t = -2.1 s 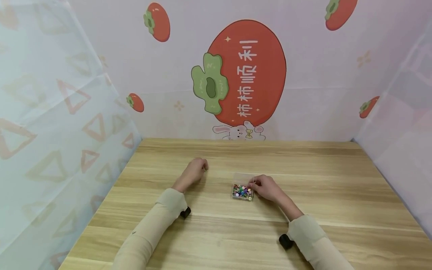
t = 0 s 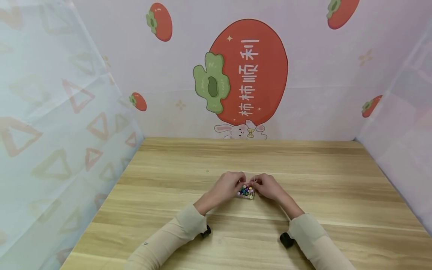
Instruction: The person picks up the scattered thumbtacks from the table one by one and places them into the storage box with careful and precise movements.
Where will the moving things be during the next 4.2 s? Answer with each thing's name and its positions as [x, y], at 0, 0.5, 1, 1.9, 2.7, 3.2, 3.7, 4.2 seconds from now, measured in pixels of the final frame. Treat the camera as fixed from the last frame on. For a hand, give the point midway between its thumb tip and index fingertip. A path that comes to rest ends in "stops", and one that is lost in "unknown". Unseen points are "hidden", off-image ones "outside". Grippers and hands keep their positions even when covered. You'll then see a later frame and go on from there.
small gold thumbtack: [208, 170] hidden hidden hidden [229, 181] hidden hidden hidden
left hand: [242, 183] [224, 176] [205, 171] [203, 173] [226, 181] [242, 186] [247, 185] unknown

